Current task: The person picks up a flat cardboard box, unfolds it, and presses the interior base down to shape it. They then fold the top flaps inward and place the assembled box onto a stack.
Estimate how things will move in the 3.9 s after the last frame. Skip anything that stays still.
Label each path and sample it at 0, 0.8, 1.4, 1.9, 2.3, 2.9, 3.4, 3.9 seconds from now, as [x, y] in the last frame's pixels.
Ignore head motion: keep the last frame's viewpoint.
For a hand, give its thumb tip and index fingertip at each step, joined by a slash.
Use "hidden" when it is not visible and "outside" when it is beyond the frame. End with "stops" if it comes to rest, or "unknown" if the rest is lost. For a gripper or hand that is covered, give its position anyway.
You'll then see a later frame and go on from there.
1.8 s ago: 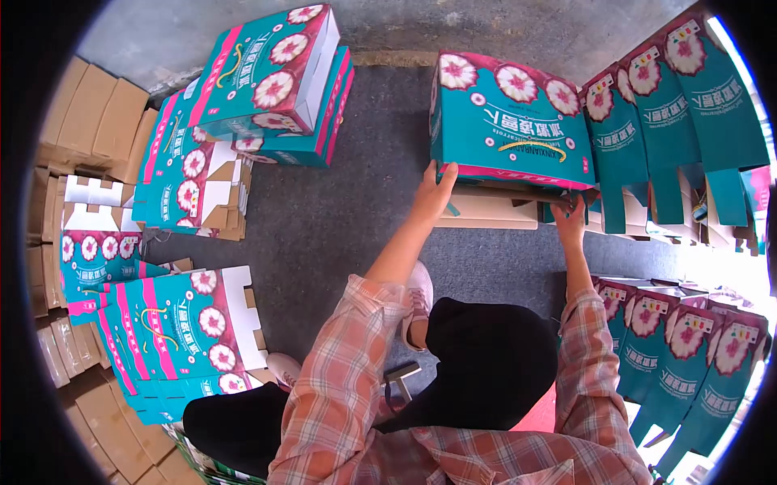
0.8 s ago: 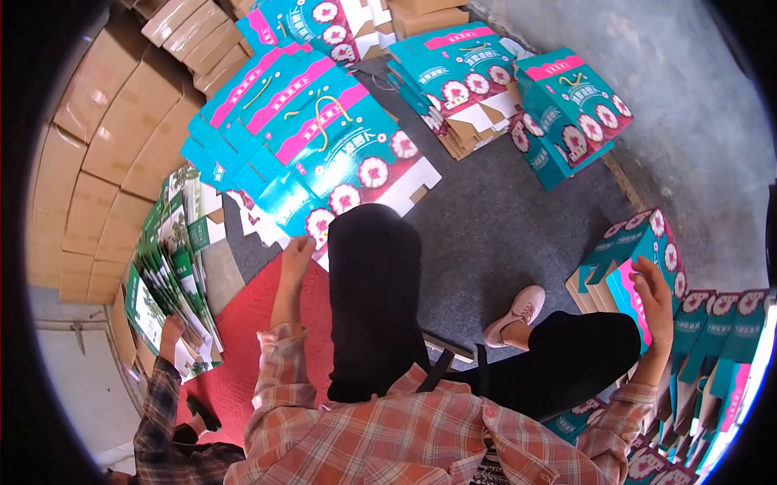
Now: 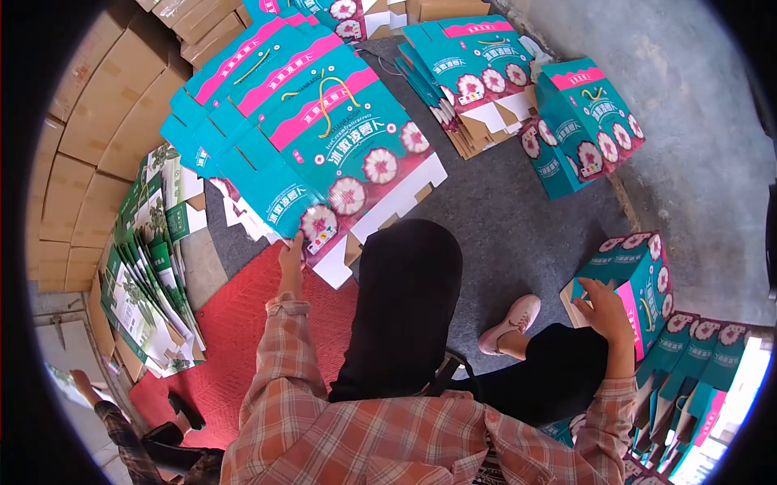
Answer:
teal and pink cardboard gift box: [330, 160] [354, 32] [554, 188] [539, 250] [511, 271] [537, 239] [527, 242] [529, 235]
left hand: [299, 231]/[299, 238] [310, 90]/[313, 78] [491, 264]/[498, 257] [521, 347]/[518, 297] [537, 306]/[542, 266] [514, 323]/[539, 299] [526, 337]/[540, 298] [525, 333]/[533, 309]
right hand: [578, 298]/[584, 278] [585, 299]/[591, 279] [651, 260]/[638, 241] [612, 265]/[591, 256] [570, 262]/[560, 265] [614, 211]/[608, 214] [609, 205]/[607, 205] [607, 205]/[603, 207]

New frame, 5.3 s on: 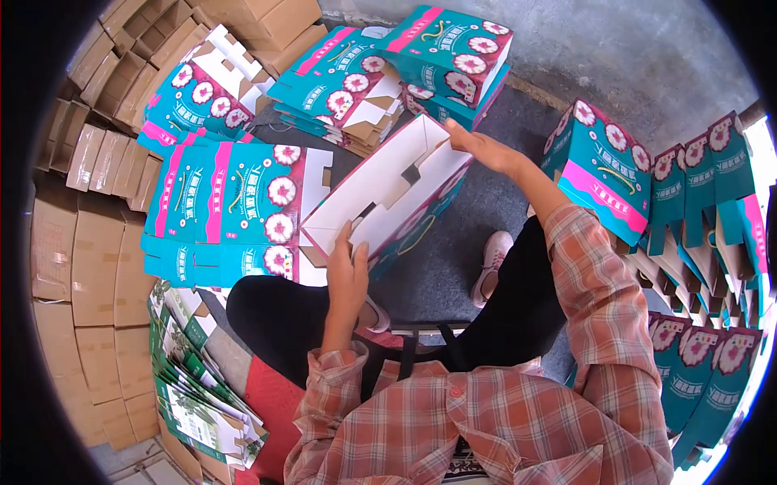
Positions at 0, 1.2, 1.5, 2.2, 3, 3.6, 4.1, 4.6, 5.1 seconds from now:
teal and pink cardboard gift box: [391, 200] [383, 198] [384, 198] [393, 212] [379, 169] [409, 210] [407, 207] [409, 209] [406, 218]
left hand: [364, 246]/[353, 227] [384, 245]/[365, 220] [384, 244]/[368, 221] [291, 244]/[313, 239] [292, 247]/[305, 232] [346, 242]/[343, 235] [369, 234]/[356, 232] [366, 238]/[357, 237] [336, 243]/[336, 239]
right hand: [447, 123]/[444, 142] [439, 194]/[423, 169] [440, 195]/[426, 173] [460, 110]/[455, 133] [476, 123]/[468, 134] [477, 164]/[473, 165] [447, 171]/[461, 171] [453, 128]/[468, 141] [455, 193]/[451, 154]

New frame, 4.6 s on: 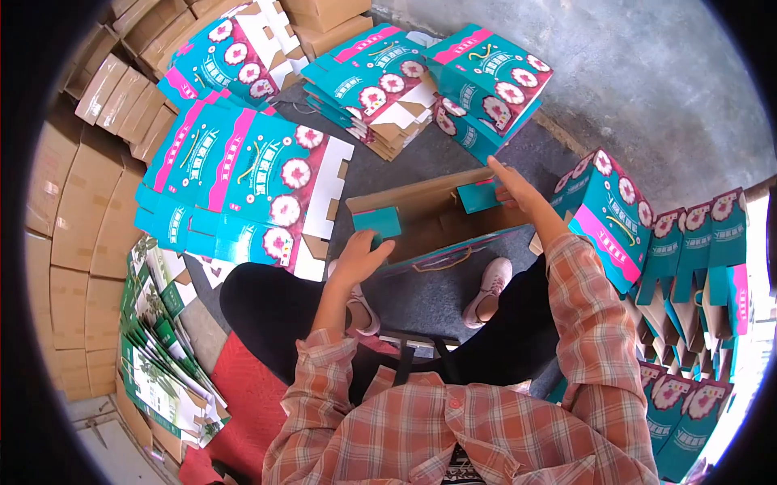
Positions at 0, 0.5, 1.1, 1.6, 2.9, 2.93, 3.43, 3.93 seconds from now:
teal and pink cardboard gift box: [435, 221] [430, 229] [430, 228] [434, 227] [455, 210] [463, 206] [616, 193] [629, 197]
left hand: [389, 241]/[377, 238] [359, 240]/[357, 235] [383, 247]/[353, 223] [384, 252]/[361, 226] [402, 244]/[395, 245] [409, 244]/[401, 242] [568, 211]/[561, 180] [604, 219]/[595, 185]
right hand: [494, 153]/[499, 167] [478, 214]/[481, 177] [474, 217]/[469, 181] [477, 201]/[491, 204] [516, 195]/[538, 170] [526, 192]/[548, 165] [633, 263]/[654, 262] [641, 272]/[655, 274]

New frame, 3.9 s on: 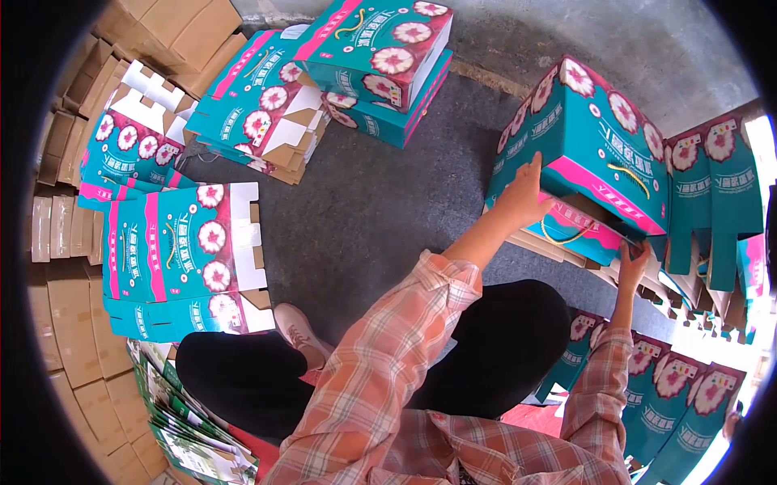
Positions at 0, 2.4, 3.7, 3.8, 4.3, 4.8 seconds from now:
teal and pink cardboard gift box: [189, 257] [189, 257] [168, 260] [151, 244] [201, 189] [279, 229]

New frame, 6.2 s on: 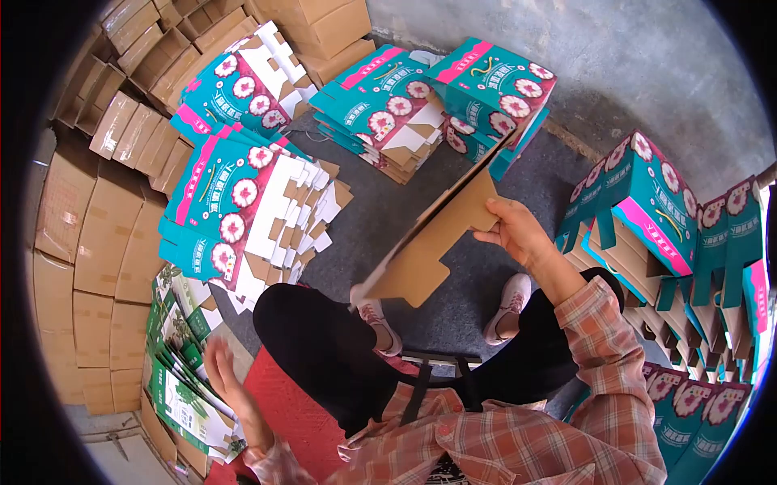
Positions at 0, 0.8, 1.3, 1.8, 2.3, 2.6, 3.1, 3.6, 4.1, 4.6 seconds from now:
teal and pink cardboard gift box: [437, 233] [460, 218] [448, 240] [446, 236] [445, 240] [437, 246] [425, 245] stops
left hand: [217, 352]/[214, 337] [389, 291]/[386, 252] [434, 329]/[436, 286] [437, 313]/[423, 285] [473, 315]/[466, 283] [418, 321]/[422, 295] [395, 288]/[371, 263] [426, 298]/[408, 271] [428, 300]/[413, 276] [324, 274]/[353, 275]
right hand: [488, 196]/[472, 199] [511, 152]/[503, 158] [491, 167]/[486, 170] [487, 169]/[482, 171] [494, 181]/[490, 173] [510, 174]/[514, 158] [477, 208]/[477, 194] [472, 257]/[457, 217] [480, 264]/[466, 233] [486, 174]/[486, 180]

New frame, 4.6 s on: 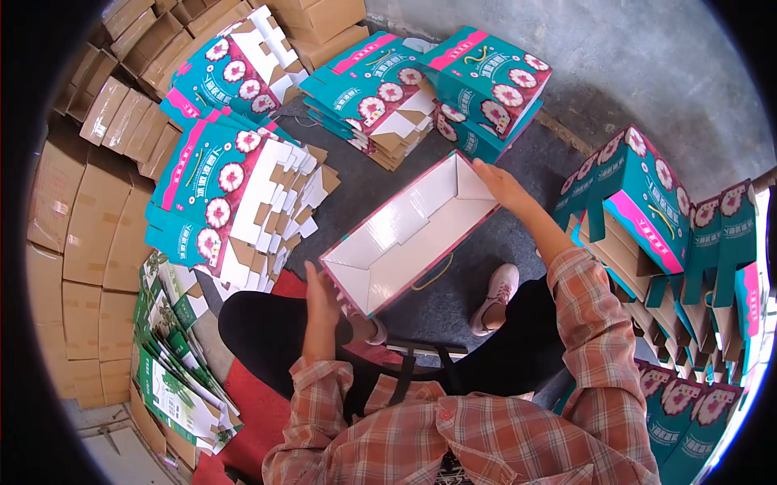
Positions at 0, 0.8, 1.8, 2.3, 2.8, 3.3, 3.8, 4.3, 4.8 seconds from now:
teal and pink cardboard gift box: [410, 234] [398, 192] [423, 233] [427, 238] [425, 231] [420, 229] [427, 226] [428, 225] [421, 230]
left hand: [307, 259]/[337, 261] [324, 265]/[334, 255] [370, 270]/[360, 265] [390, 266]/[376, 261] [389, 255]/[381, 256] [395, 254]/[383, 247] [396, 257]/[381, 247] [372, 264]/[368, 264] [360, 270]/[360, 258]
right hand: [475, 160]/[475, 166] [505, 158]/[494, 170] [477, 196]/[474, 192] [477, 205]/[471, 192] [487, 199]/[473, 188] [460, 197]/[454, 188] [467, 145]/[475, 164] [460, 180]/[488, 157] [468, 205]/[475, 172]

